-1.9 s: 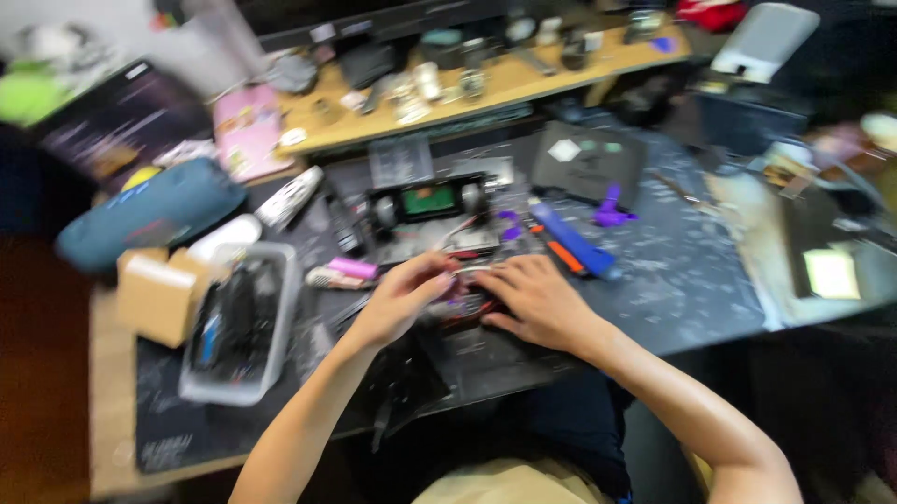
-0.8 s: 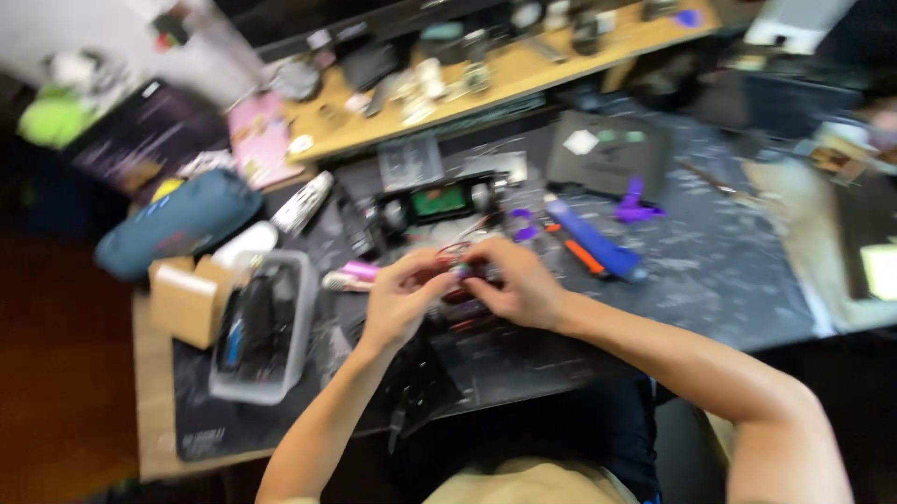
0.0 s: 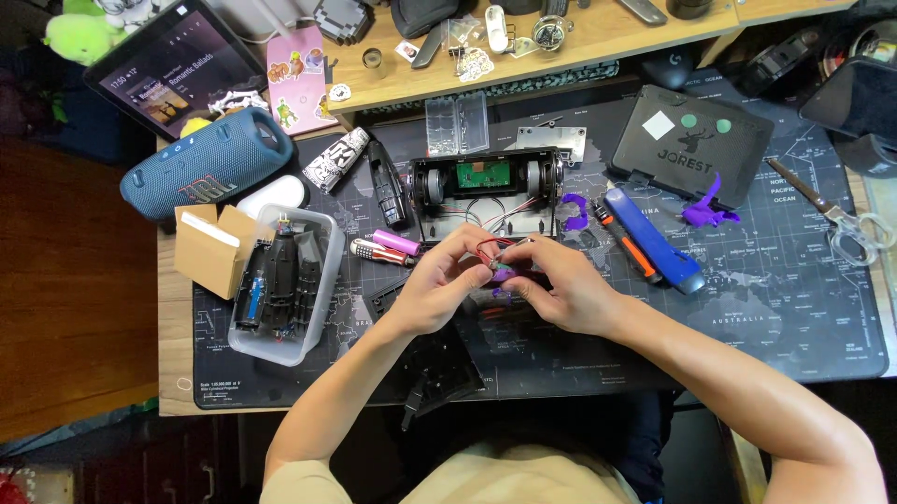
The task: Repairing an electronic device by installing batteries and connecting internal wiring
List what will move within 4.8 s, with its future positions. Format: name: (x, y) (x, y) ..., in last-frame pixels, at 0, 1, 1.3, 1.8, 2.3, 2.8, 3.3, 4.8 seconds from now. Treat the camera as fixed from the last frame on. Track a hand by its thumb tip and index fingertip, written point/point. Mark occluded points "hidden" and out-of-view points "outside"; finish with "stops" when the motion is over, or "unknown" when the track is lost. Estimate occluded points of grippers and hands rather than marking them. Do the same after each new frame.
purple cylindrical battery: (502, 274) (497, 272) (502, 270) (504, 275) (502, 272) (497, 273) (491, 272) (527, 260)
left hand: (492, 268)/(494, 265) (480, 256)/(483, 265) (488, 257)/(487, 260) (495, 269)/(490, 267) (494, 263)/(493, 258) (488, 258)/(486, 261) (472, 249)/(476, 259) (487, 263)/(505, 259)
right hand: (507, 282)/(504, 261) (490, 283)/(499, 265) (498, 278)/(505, 263) (497, 280)/(500, 262) (494, 279)/(500, 261) (492, 285)/(496, 268) (488, 287)/(492, 276) (511, 269)/(515, 249)

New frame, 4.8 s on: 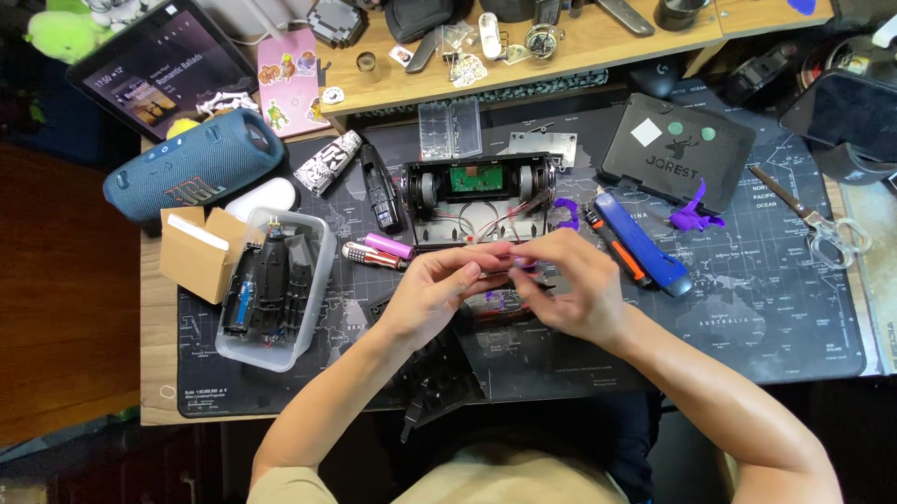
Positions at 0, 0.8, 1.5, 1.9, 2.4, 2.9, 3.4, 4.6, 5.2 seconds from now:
red and black battery wires: (499, 248) (520, 227) (521, 226) (522, 226) (525, 223) (527, 223) (530, 228) (528, 218) (498, 259)
left hand: (483, 266)/(500, 262) (482, 286)/(519, 273) (479, 290)/(519, 274) (478, 290)/(520, 276) (478, 291)/(519, 281) (480, 285)/(519, 273) (372, 218)/(385, 230) (470, 247)/(474, 238) (492, 279)/(489, 275)
right hand: (506, 272)/(511, 252) (511, 271)/(512, 267) (508, 272)/(514, 260) (511, 275)/(516, 267) (513, 276)/(517, 270) (514, 269)/(516, 266) (569, 219)/(551, 215) (559, 213)/(560, 216) (525, 267)/(521, 266)

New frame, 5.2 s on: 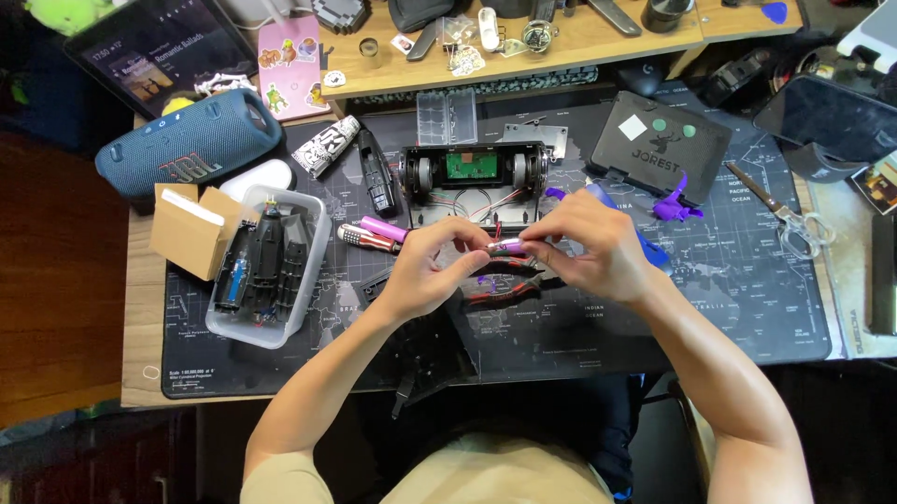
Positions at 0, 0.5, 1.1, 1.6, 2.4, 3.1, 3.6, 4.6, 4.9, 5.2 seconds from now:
pink cylindrical battery: (383, 228) (383, 228) (383, 228) (383, 228) (383, 228) (383, 228) (383, 228) (395, 233) (399, 208) (446, 220)
red and black battery wires: (496, 234) (495, 237) (494, 239) (494, 235) (490, 248) (493, 235) (492, 252) (486, 245) (486, 241) (489, 236)
left hand: (490, 254)/(486, 250) (475, 239)/(477, 240) (470, 239)/(472, 242) (478, 232)/(481, 231) (474, 230)/(479, 241) (472, 225)/(474, 227) (484, 253)/(491, 247) (399, 237)/(392, 228) (398, 203)/(402, 194) (431, 205)/(455, 181)
right hand: (522, 242)/(518, 239) (516, 259)/(516, 252) (513, 266)/(515, 254) (522, 241)/(516, 249) (518, 230)/(519, 254) (513, 236)/(513, 246) (502, 260)/(490, 251) (503, 257)/(498, 252) (503, 251)/(499, 235) (504, 248)/(502, 231)

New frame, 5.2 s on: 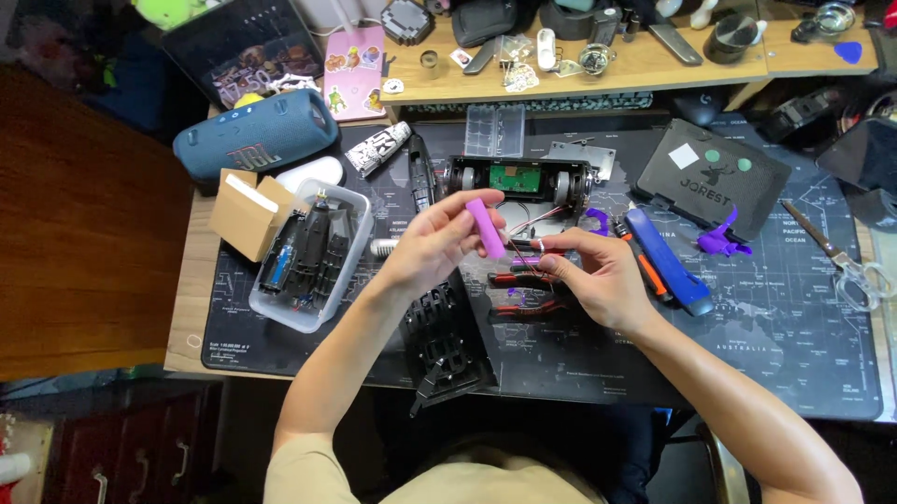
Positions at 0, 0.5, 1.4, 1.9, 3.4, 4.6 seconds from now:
pink cylindrical battery: (485, 228) (523, 252) (528, 258) (514, 257) (520, 247) (522, 245)
red and black battery wires: (524, 248) (536, 247) (532, 250) (531, 245) (537, 240) (540, 238)
left hand: (472, 212)/(498, 192) (524, 264)/(525, 227) (525, 260)/(534, 250) (513, 241)/(511, 224) (535, 281)/(513, 215) (531, 284)/(517, 214)
right hand: (538, 261)/(538, 245) (534, 268)/(541, 245) (533, 266)/(537, 253) (520, 296)/(524, 264) (528, 272)/(536, 257) (528, 274)/(535, 269)

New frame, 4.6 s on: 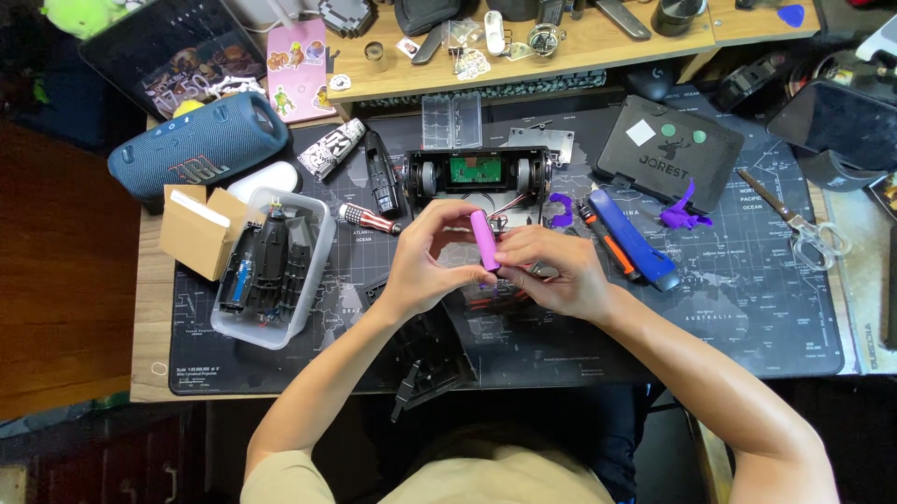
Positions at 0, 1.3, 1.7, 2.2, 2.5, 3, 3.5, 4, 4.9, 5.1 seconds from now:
left hand: (498, 280)/(477, 208) (492, 254)/(491, 205) (487, 250)/(492, 206) (484, 247)/(493, 223) (490, 254)/(492, 230) (498, 266)/(499, 239) (500, 271)/(490, 228) (498, 258)/(494, 215) (496, 263)/(511, 231) (496, 272)/(509, 236)
right hand: (492, 270)/(499, 265) (489, 274)/(493, 272) (496, 268)/(491, 271) (500, 275)/(487, 282) (492, 280)/(483, 285) (491, 282)/(492, 230) (498, 252)/(501, 246) (504, 248)/(505, 246) stops

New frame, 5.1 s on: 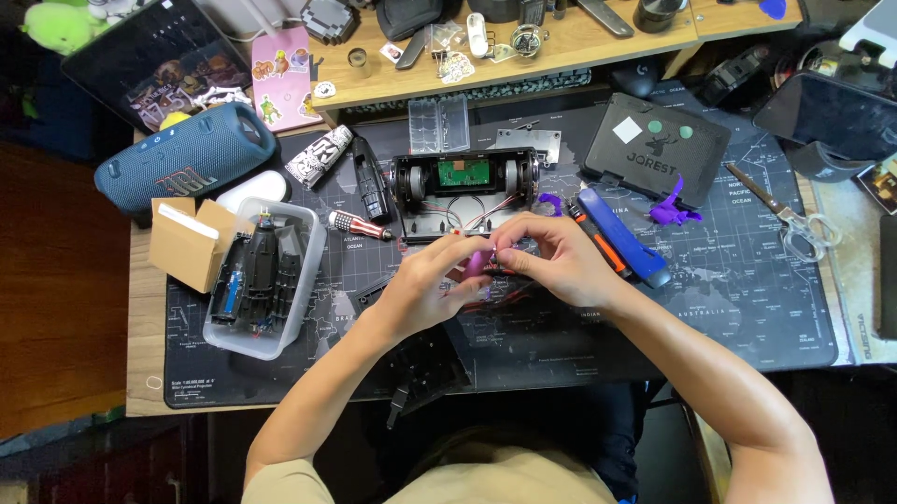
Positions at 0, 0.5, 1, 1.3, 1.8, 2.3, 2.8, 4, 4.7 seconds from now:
left hand: (486, 278)/(497, 241) (485, 299)/(490, 235) (485, 308)/(472, 231) (485, 301)/(470, 226) (487, 295)/(469, 224) (489, 297)/(466, 221) (486, 288)/(471, 225) (495, 296)/(479, 234) (496, 293)/(483, 234)
right hand: (496, 257)/(496, 256) (498, 254)/(499, 256) (499, 272)/(493, 242) (494, 279)/(489, 277) (487, 282)/(487, 281) (486, 281)/(487, 273) (496, 268)/(493, 268) (494, 280)/(497, 275) (493, 283)/(498, 279)

